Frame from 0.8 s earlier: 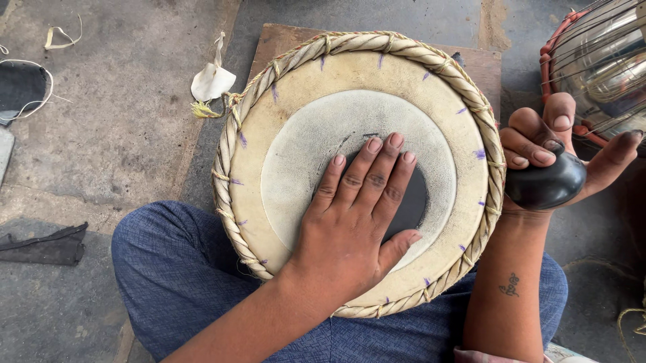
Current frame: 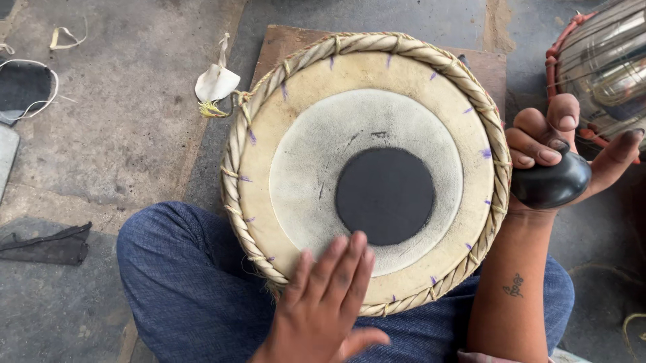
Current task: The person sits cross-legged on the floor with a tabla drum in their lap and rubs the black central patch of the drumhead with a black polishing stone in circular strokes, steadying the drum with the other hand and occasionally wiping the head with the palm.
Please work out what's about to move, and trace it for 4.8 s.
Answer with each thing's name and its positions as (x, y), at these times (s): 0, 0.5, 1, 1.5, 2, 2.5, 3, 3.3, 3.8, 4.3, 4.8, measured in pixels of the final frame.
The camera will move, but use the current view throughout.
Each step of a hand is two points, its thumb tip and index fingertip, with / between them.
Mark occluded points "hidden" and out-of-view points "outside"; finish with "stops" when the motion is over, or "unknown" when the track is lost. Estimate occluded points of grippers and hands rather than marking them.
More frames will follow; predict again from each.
tabla drum with braided rim and purple marks: (365, 175) (362, 166) (361, 149) (361, 150) (358, 152) (360, 157) (359, 154) (358, 150) (357, 153) (355, 146) (356, 145)
black polishing stone: (550, 182) (531, 167) (498, 181) hidden hidden hidden hidden hidden hidden hidden hidden
left hand: (389, 349)/(365, 277) (377, 328)/(351, 242) (344, 274)/(338, 175) (395, 147)/(388, 143) (371, 86)/(365, 77) (389, 154)/(384, 144) (370, 82)/(359, 71) (361, 37)/(346, 26) (423, 171)/(412, 155) (365, 15)/(344, 3) (399, 133)/(383, 114)
right hand: (639, 144)/(565, 147) (618, 125)/(545, 136) (554, 166)/(533, 142) (475, 117)/(509, 94) (445, 141)/(489, 96) (463, 137)/(480, 111) (467, 136)/(488, 108) (471, 131)/(490, 110) (470, 135)/(488, 117) (468, 132)/(491, 109) (462, 134)/(499, 111)

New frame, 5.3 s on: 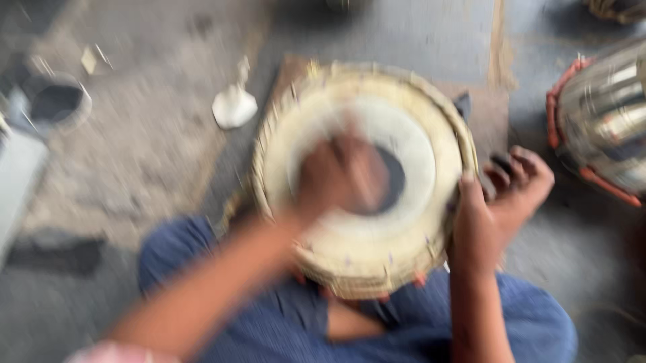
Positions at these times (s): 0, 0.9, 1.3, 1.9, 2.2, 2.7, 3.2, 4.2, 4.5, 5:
tabla drum with braided rim and purple marks: (363, 179) (365, 175) (363, 178) (365, 179) (363, 177) (377, 190) stops
black polishing stone: hidden hidden hidden (406, 244) (397, 242) (401, 151) hidden hidden hidden hidden
left hand: (366, 135)/(346, 116) (345, 63)/(319, 39) (394, 110)/(374, 80) (434, 255)/(433, 188) (375, 215)/(357, 118) (325, 151)/(301, 88) (322, 157)/(292, 102) (305, 152)/(298, 113) (310, 158)/(292, 112) (307, 152)/(295, 109)
right hand: (467, 178)/(520, 154) (466, 174)/(491, 158) (464, 174)/(495, 158) (475, 178)/(506, 169) (403, 240)/(399, 210) (371, 156)/(402, 143) (341, 256)/(349, 237) (322, 275)/(332, 252) (337, 230)/(355, 208) (356, 195)/(381, 171)

